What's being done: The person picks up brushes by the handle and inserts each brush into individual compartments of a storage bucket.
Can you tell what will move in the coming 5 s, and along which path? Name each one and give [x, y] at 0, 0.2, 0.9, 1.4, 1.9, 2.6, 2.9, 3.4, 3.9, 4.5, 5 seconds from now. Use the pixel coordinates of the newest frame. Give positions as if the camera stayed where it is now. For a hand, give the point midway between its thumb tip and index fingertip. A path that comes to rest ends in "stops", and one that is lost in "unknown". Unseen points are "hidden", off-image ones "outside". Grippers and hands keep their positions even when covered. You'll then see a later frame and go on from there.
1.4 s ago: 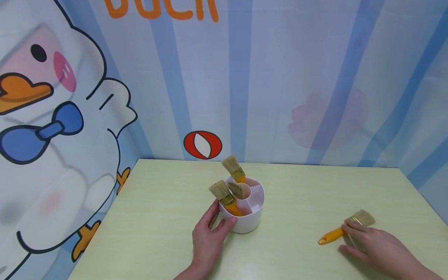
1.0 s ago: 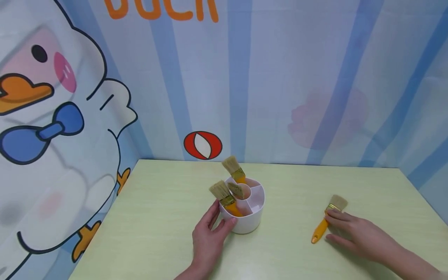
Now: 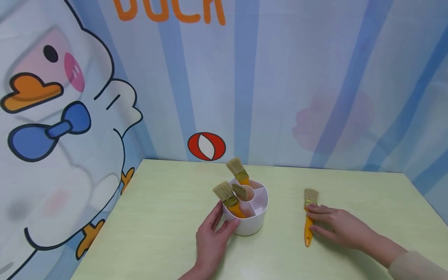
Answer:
paintbrush with orange handle: [309, 217] [308, 216] [308, 217] [306, 216] [307, 216] [304, 215] [302, 216] [307, 220] [303, 219] [300, 221] [301, 215]
right hand: [300, 215] [299, 214] [298, 210] [296, 207] [301, 208] [290, 212] [292, 217] [298, 212] [297, 213] [292, 215] [295, 210]

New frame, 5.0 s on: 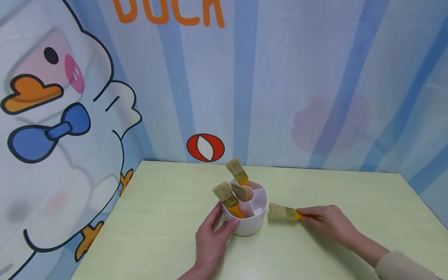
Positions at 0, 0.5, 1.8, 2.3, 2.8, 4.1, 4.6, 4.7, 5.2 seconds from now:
paintbrush with orange handle: [300, 215] [298, 200] [272, 171] [260, 172] [257, 180] [254, 193] [253, 198] stops
right hand: [294, 209] [292, 196] [268, 170] [255, 169] [255, 178] [253, 188] [252, 190] [253, 191] [253, 196]

